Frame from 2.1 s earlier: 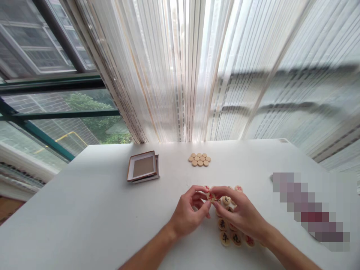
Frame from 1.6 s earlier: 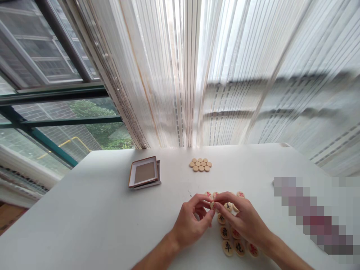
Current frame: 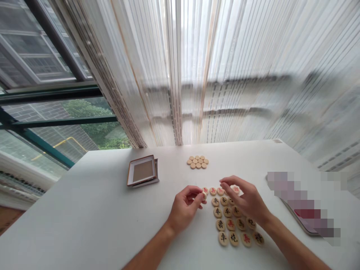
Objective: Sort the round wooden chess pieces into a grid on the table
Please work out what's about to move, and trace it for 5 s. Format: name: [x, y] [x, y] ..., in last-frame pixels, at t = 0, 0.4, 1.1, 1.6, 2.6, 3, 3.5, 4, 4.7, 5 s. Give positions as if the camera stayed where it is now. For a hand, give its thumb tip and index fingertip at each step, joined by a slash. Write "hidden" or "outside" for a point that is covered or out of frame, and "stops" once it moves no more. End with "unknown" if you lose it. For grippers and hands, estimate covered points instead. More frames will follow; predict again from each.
round wooden chess piece with red character: [204, 195] [197, 193] [205, 201] [209, 210] [206, 205] stops
round wooden chess piece: [189, 162] [189, 162] [189, 162] [189, 162] [189, 162] [189, 162] [189, 162] [193, 163] [192, 182] [207, 199]
left hand: [204, 195]/[203, 194] [199, 191]/[194, 189] [205, 205]/[209, 203] [210, 214]/[210, 212] [207, 211]/[209, 207] [207, 207]/[209, 203] [200, 196]/[201, 186] [198, 173]/[197, 161] [193, 185]/[195, 180] [206, 197]/[213, 194]
right hand: [223, 186]/[220, 185] [228, 180]/[226, 177] [235, 169]/[233, 168] [234, 169]/[232, 169] [233, 170]/[232, 169] [233, 170]/[232, 169] [233, 170]/[231, 170] [234, 170]/[231, 170] [231, 176]/[228, 174] [215, 208]/[208, 200]

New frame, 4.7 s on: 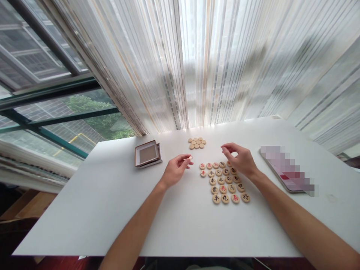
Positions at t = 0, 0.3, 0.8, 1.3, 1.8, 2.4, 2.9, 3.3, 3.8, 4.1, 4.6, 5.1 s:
round wooden chess piece: [190, 158] [201, 169] [200, 170] [223, 145] [201, 170] stops
left hand: [190, 159]/[192, 156] [200, 167]/[207, 166] [202, 169]/[209, 164] [193, 164]/[196, 164] [204, 173]/[203, 172] [203, 172]/[201, 170] [201, 172]/[201, 170] [202, 173]/[202, 167] [202, 174]/[201, 168] [202, 178]/[203, 171] [202, 179]/[204, 172] [200, 174]/[200, 170]
right hand: [223, 150]/[222, 149] [208, 175]/[202, 169] [204, 178]/[200, 172] [226, 151]/[224, 142] [208, 177]/[198, 169] [206, 176]/[199, 168] [205, 176]/[199, 169] [206, 174]/[200, 168] [206, 174]/[200, 167] [204, 174]/[202, 170] [204, 174]/[203, 173] [204, 176]/[199, 171]

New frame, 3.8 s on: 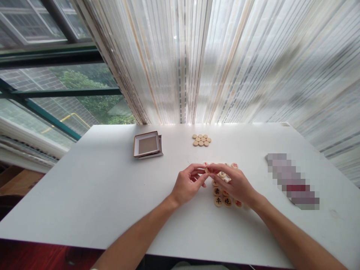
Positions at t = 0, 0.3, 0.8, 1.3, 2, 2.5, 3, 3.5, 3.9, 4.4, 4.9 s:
round wooden chess piece: [208, 170] [208, 173] [209, 174] [207, 172] [197, 169] [185, 173] [190, 174] [200, 172] [205, 176] stops
left hand: [210, 175]/[208, 168] [208, 179]/[209, 171] [208, 180]/[210, 173] [205, 175]/[206, 170] [197, 165]/[198, 165] [185, 176]/[184, 167] [192, 177]/[193, 171] [204, 174]/[201, 170] [205, 172]/[207, 173] [205, 181]/[213, 177] [203, 179]/[213, 172]
right hand: [213, 176]/[207, 167] [211, 176]/[209, 171] [211, 175]/[210, 174] [210, 177]/[206, 171] [216, 169]/[214, 165] [220, 167]/[217, 165] [217, 171]/[213, 169] [214, 174]/[209, 170] [211, 180]/[206, 175] [220, 167]/[218, 161] [218, 169]/[215, 163]

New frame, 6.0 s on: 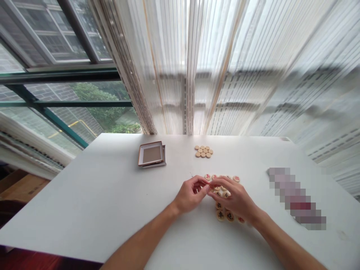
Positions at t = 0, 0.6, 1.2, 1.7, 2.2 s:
round wooden chess piece: [209, 187] [211, 185] [210, 186] [210, 185] [210, 195]
left hand: [210, 187]/[210, 185] [210, 186]/[210, 183] [211, 186]/[209, 185] [211, 188]/[210, 182] [213, 196]/[212, 194]
right hand: [212, 192]/[211, 185] [213, 191]/[211, 186] [214, 191]/[210, 188] [214, 190]/[211, 185] [225, 178]/[222, 174]

